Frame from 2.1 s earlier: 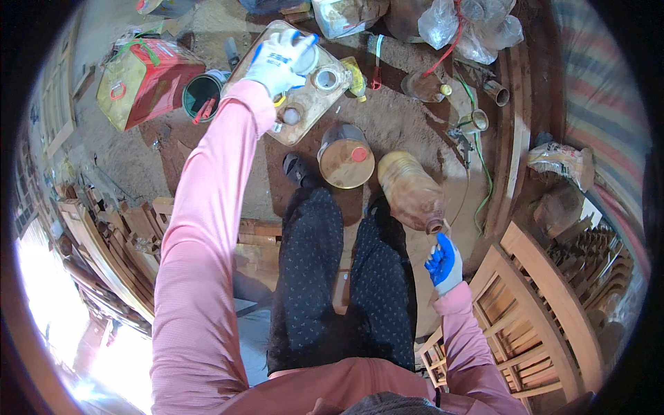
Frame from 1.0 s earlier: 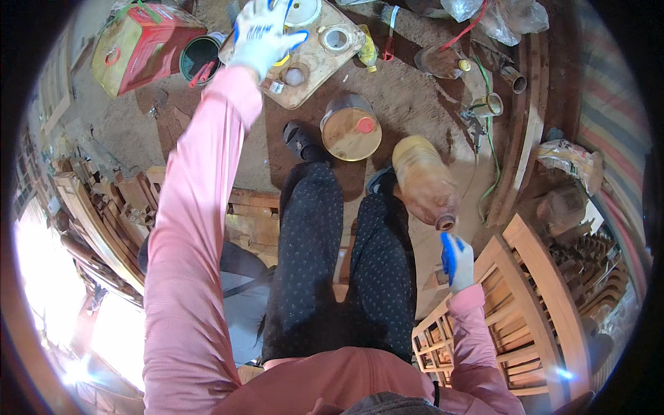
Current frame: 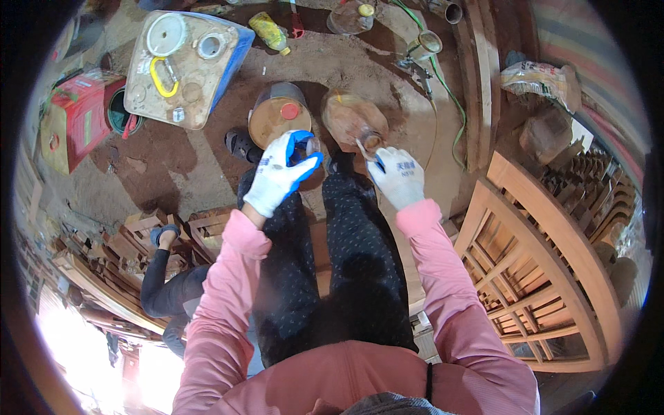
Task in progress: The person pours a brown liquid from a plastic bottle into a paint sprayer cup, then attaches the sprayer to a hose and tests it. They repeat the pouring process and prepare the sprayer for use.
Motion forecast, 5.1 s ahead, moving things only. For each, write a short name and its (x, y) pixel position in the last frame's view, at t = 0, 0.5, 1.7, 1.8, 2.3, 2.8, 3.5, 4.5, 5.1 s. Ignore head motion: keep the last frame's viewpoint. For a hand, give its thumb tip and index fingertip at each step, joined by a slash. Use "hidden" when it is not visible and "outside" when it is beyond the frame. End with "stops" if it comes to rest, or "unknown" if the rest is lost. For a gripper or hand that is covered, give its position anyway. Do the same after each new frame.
large plastic bottle with handle: (354, 121) (351, 106) (355, 101) (358, 101) (350, 105) (346, 100) (410, 189) (372, 220) (348, 201)
small brown bottle cap: (310, 147) (330, 120) hidden hidden hidden hidden hidden hidden hidden
left hand: (314, 158)/(307, 139) (336, 134)/(327, 113) (340, 135)/(354, 131) (341, 133)/(359, 128) (304, 132)/(300, 118) (335, 133)/(336, 123) (314, 119)/(338, 117) (264, 193)/(295, 187) (237, 191)/(275, 181)
right hand: (371, 164)/(379, 163) (346, 154)/(352, 150) (338, 157)/(340, 151) (340, 158)/(345, 152) (347, 140)/(353, 128) (346, 131)/(360, 124) (519, 250)/(506, 237) (469, 190)/(458, 173) (455, 183)/(445, 165)

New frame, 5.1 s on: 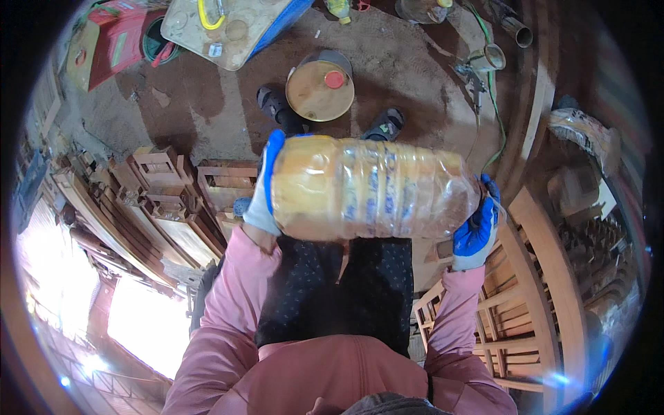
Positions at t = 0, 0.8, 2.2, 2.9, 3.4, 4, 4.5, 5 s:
large plastic bottle with handle: (373, 190) (355, 191) (377, 174) (379, 171) (366, 206) (380, 196) (354, 187) (396, 204)
left hand: (257, 145)/(301, 146) (271, 136)/(308, 137) (283, 146)/(321, 142) (271, 142)/(310, 139) (275, 162)/(301, 152) (288, 154)/(311, 149) (273, 158)/(301, 154) (304, 146)/(333, 146)
right hand: (486, 206)/(480, 184) (477, 184)/(471, 173) (509, 188)/(503, 166) (507, 191)/(502, 166) (502, 190)/(496, 168) (505, 204)/(504, 178) (488, 192)/(480, 175) (525, 271)/(527, 241)

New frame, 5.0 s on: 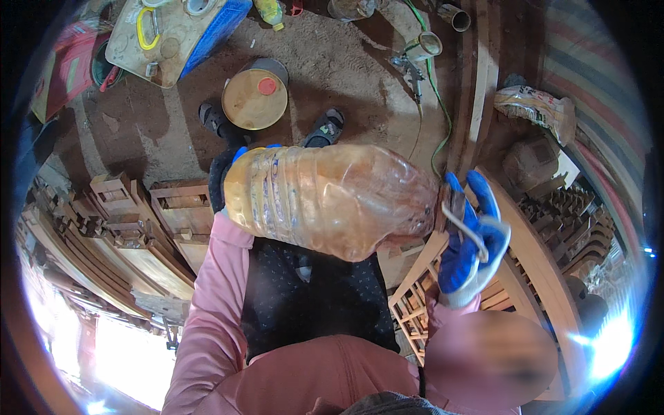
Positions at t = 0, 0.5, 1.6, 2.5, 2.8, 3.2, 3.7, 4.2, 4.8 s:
large plastic bottle with handle: (330, 199) (342, 140) (336, 72) (333, 67) (337, 69) (338, 78) (320, 75) (300, 66) (315, 70)
small brown bottle cap: (441, 206) (361, 201) (349, 97) hidden hidden (437, 92) (486, 97) (478, 104) (479, 108)
left hand: (242, 156)/(269, 152) (272, 155)/(272, 137) (325, 101)/(314, 85) (331, 111)/(325, 75) (320, 111)/(303, 84) (330, 121)/(303, 98) (313, 108)/(290, 88) (305, 96)/(280, 90) (339, 93)/(288, 91)
right hand: (475, 245)/(474, 214) (349, 235)/(366, 239) (348, 106)/(368, 91) (349, 110)/(346, 108) (337, 128)/(335, 129) (426, 97)/(435, 81) (481, 92)/(493, 95) (471, 100)/(481, 106) (404, 86)/(416, 72)

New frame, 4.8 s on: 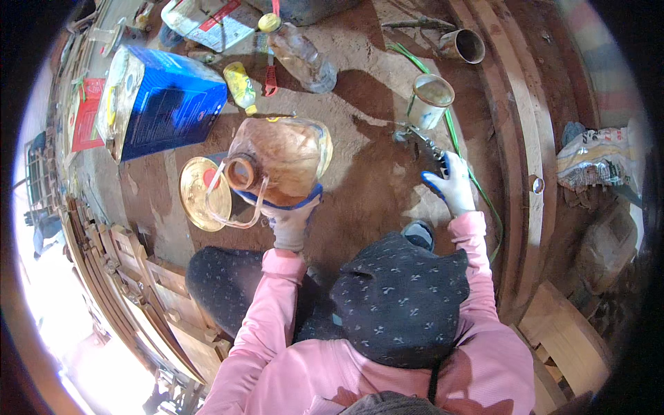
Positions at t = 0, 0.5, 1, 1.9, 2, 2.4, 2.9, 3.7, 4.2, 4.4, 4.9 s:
large plastic bottle with handle: (278, 159) (278, 139) (322, 164) (356, 169) (360, 169) (357, 166) (367, 158) stops
paint spray gun with metal cup: (423, 122) (428, 129) (442, 167) (427, 189) (425, 190) (417, 188) (410, 184) (410, 182) (408, 180) stops
left hand: (318, 192)/(242, 187) (302, 171)/(227, 154) (310, 210)/(308, 133) (312, 213)/(378, 143) (315, 214)/(383, 143) (304, 215)/(379, 135) (321, 202)/(390, 136) (323, 196)/(398, 133) (315, 198)/(396, 130) stops
right hand: (424, 177)/(441, 153) (421, 168)/(423, 156) (439, 201)/(445, 189) (431, 229)/(434, 208) (430, 229)/(433, 208) (426, 227)/(427, 206) (420, 224)/(423, 202) (416, 215)/(420, 201) (413, 214)/(417, 198) stops

